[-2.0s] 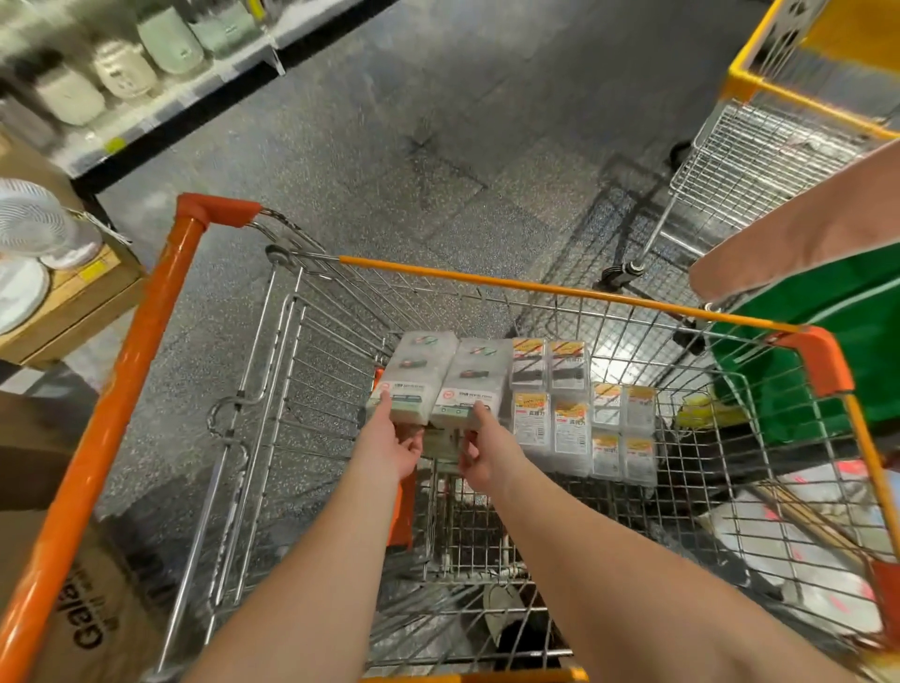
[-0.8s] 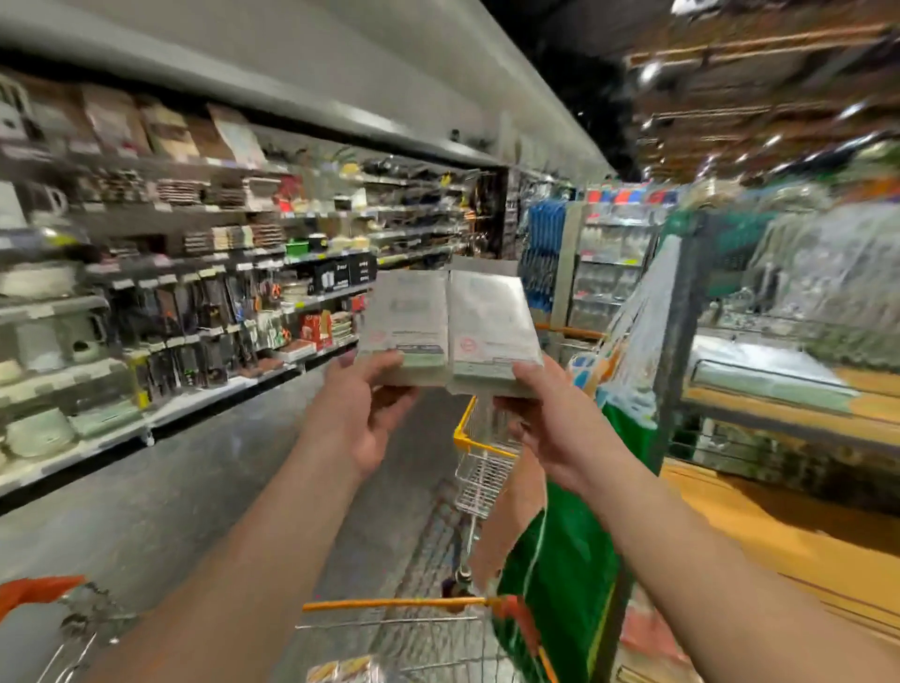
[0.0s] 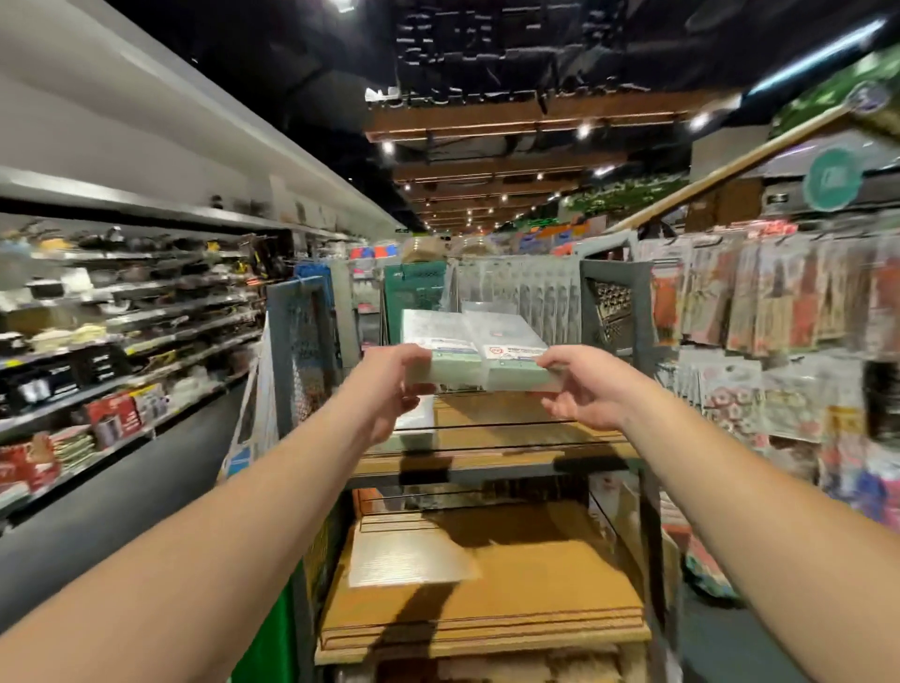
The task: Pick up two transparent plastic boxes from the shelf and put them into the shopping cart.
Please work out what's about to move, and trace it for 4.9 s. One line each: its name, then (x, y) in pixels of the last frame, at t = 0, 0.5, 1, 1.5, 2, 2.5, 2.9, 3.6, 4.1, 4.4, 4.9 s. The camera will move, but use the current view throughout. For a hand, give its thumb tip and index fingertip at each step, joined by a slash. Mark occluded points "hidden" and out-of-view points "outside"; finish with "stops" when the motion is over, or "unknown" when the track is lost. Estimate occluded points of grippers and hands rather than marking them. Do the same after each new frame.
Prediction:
large clear plastic box with green label: (440, 346) (479, 388) (469, 415) stops
large clear plastic box with green label: (509, 348) (523, 385) (513, 412) stops
small clear plastic box with orange label: outside outside outside outside outside outside outside outside outside outside (324, 611)
small clear plastic box with orange label: outside outside outside outside outside outside outside outside outside outside (388, 602)
left hand: (428, 356)/(433, 357) (472, 397)/(450, 386) (455, 411)/(443, 434) (427, 401)/(430, 421) outside outside outside outside outside outside (348, 641)/(330, 629)
right hand: (534, 363)/(528, 363) (549, 390)/(547, 391) (552, 410)/(530, 403) (530, 408)/(523, 389) (166, 681)/(150, 669) outside outside outside outside outside (382, 616)/(401, 616)

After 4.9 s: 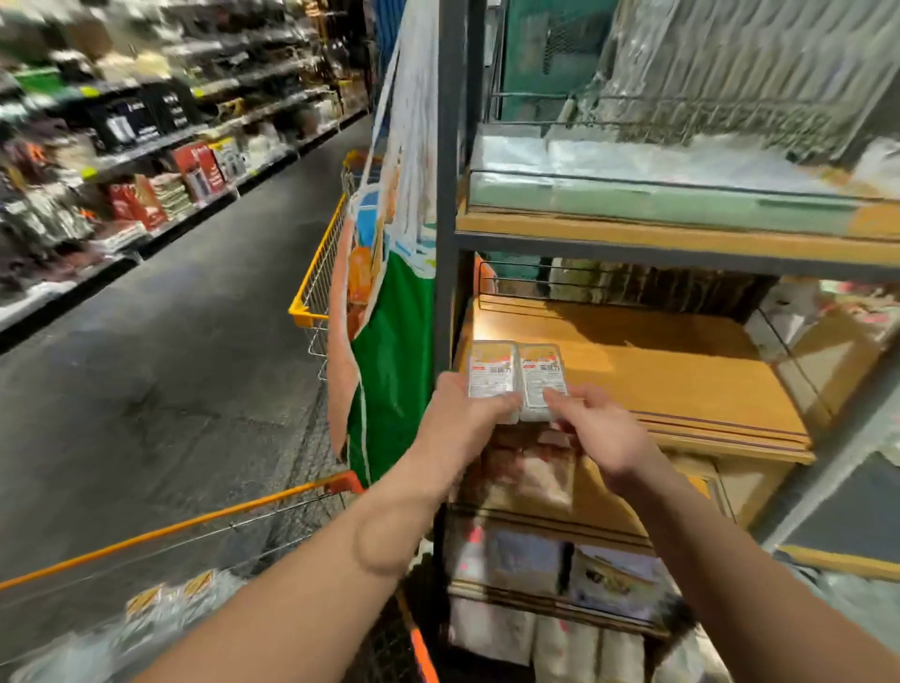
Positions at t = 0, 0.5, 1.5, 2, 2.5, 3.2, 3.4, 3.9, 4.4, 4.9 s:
small clear plastic box with orange label: (494, 376) (513, 345) (491, 310) (486, 303) stops
small clear plastic box with orange label: (543, 379) (565, 363) (522, 314) (515, 303) stops
small clear plastic box with orange label: hidden hidden hidden hidden hidden hidden outside outside outside (231, 537)
small clear plastic box with orange label: hidden hidden hidden hidden hidden hidden (157, 672) (191, 663) (194, 677) (290, 524)
left hand: (514, 407)/(502, 394) (538, 357)/(508, 354) (499, 335)/(488, 323) (488, 332)/(481, 304) (491, 347)/(497, 322) (141, 653)/(150, 645) outside outside outside (211, 545)/(224, 564)
right hand: (542, 391)/(552, 393) (573, 361)/(587, 368) (532, 351)/(525, 318) (532, 347)/(516, 309) (526, 337)/(518, 317) (217, 631)/(226, 629) (182, 650)/(203, 649) (186, 677)/(233, 650) (204, 682)/(224, 674) (306, 544)/(314, 531)

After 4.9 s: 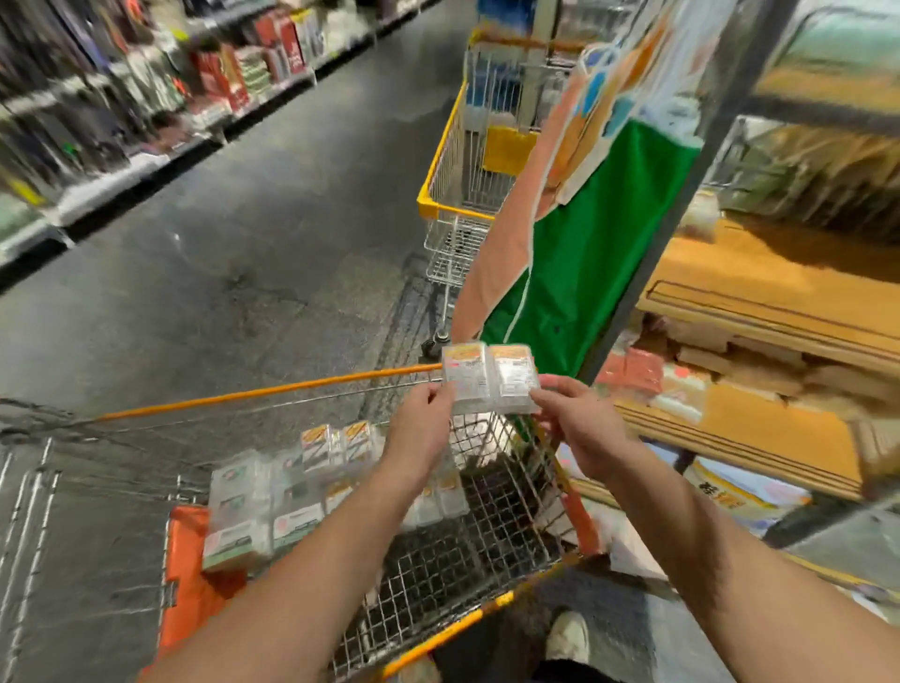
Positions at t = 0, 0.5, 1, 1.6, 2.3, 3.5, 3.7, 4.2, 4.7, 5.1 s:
small clear plastic box with orange label: (467, 376) (743, 297) (740, 245) (679, 238) (663, 236) (672, 233) (692, 225) stops
small clear plastic box with orange label: (513, 376) (786, 307) (796, 254) (724, 249) (709, 244) (714, 240) (726, 233) stops
left hand: (452, 379)/(460, 398) (726, 311)/(733, 331) (707, 254)/(696, 243) (673, 250)/(659, 238) (672, 243)/(651, 228) (671, 225)/(669, 203) (692, 230)/(694, 205) (518, 385)/(534, 377) (308, 473)/(303, 473) (321, 450)/(297, 457)
right hand: (527, 395)/(524, 388) (801, 332)/(784, 319) (816, 261)/(801, 258) (744, 258)/(738, 254) (718, 237)/(720, 208) (719, 224)/(738, 198) (762, 213)/(753, 229) (577, 368)/(570, 378) (392, 459)/(397, 462) (357, 438)/(366, 449)

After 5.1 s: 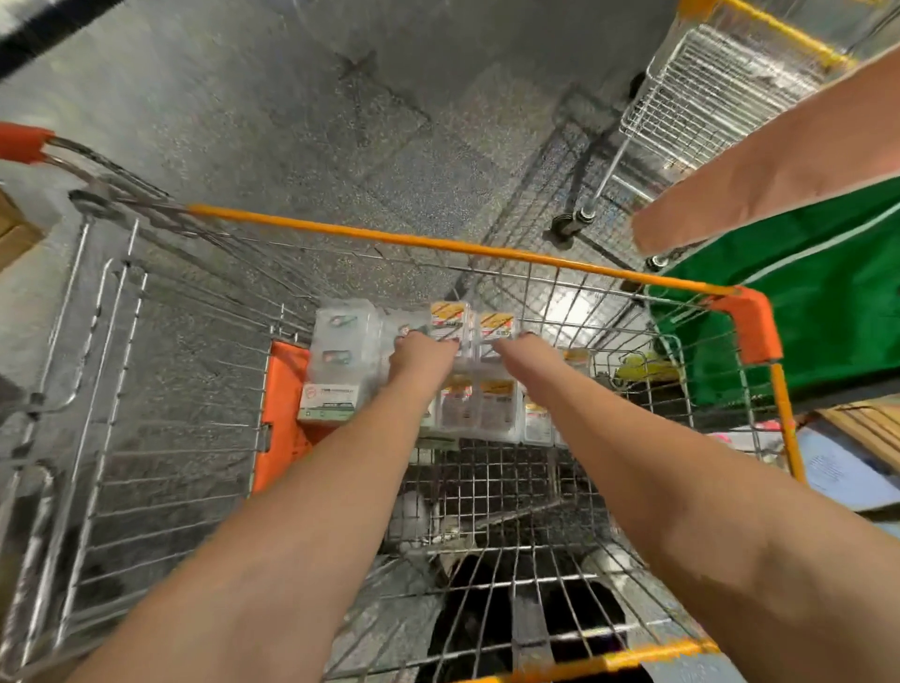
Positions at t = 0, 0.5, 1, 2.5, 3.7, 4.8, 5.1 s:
small clear plastic box with orange label: (449, 325) (453, 334) (670, 331) outside outside stops
small clear plastic box with orange label: (496, 334) (498, 345) (731, 347) outside outside stops
left hand: (452, 340)/(417, 334) (453, 340)/(432, 333) (699, 347)/(644, 325) outside outside (458, 372)/(442, 357) (463, 350)/(450, 342)
right hand: (501, 342)/(505, 357) (506, 357)/(529, 346) (777, 376)/(777, 356) outside outside (525, 384)/(538, 370) (502, 354)/(520, 351)

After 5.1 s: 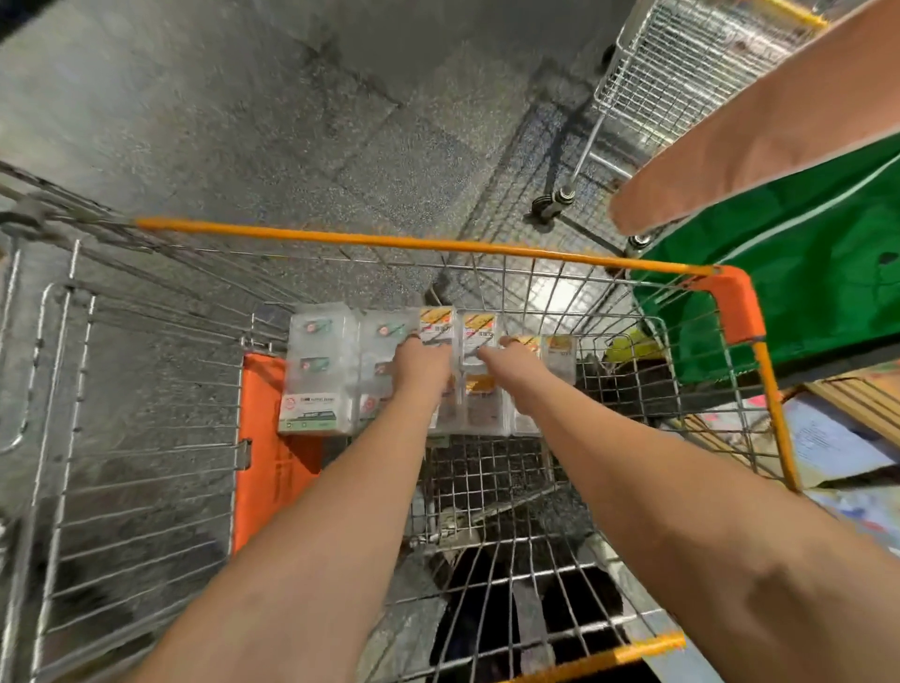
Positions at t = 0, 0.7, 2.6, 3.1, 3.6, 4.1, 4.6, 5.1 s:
small clear plastic box with orange label: (437, 330) (462, 331) outside outside outside outside outside outside
small clear plastic box with orange label: (480, 335) (513, 334) outside outside outside outside outside outside
left hand: (444, 348)/(431, 340) (468, 340)/(445, 325) outside outside outside outside outside (498, 412)/(504, 420)
right hand: (483, 349)/(503, 344) (521, 356)/(526, 346) outside outside outside outside outside (623, 432)/(609, 431)

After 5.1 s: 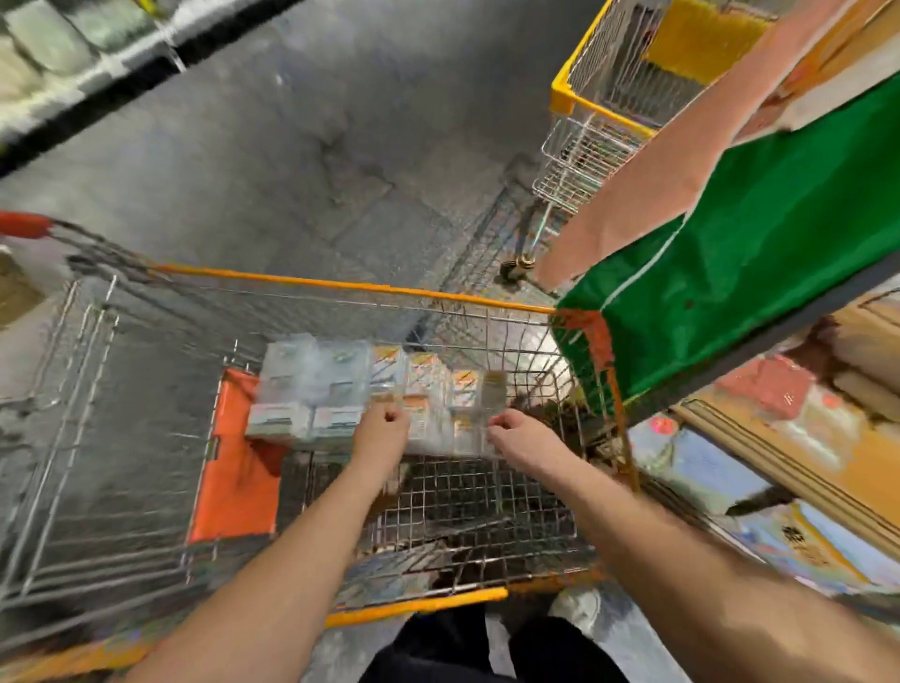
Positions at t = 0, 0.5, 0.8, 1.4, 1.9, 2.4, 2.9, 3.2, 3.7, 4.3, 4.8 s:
small clear plastic box with orange label: (415, 420) (415, 420) (377, 420) (406, 407) (716, 342) outside outside outside outside outside outside
small clear plastic box with orange label: (414, 417) (414, 417) (415, 420) (449, 399) (763, 347) outside outside outside outside outside outside
left hand: (402, 414)/(406, 420) (389, 446)/(370, 417) (379, 436)/(372, 438) (406, 418)/(404, 423) (688, 355)/(696, 371) outside outside outside outside outside outside
right hand: (490, 428)/(485, 430) (410, 433)/(421, 427) (414, 436)/(431, 427) (448, 416)/(463, 406) (778, 354)/(758, 342) outside outside outside outside outside outside

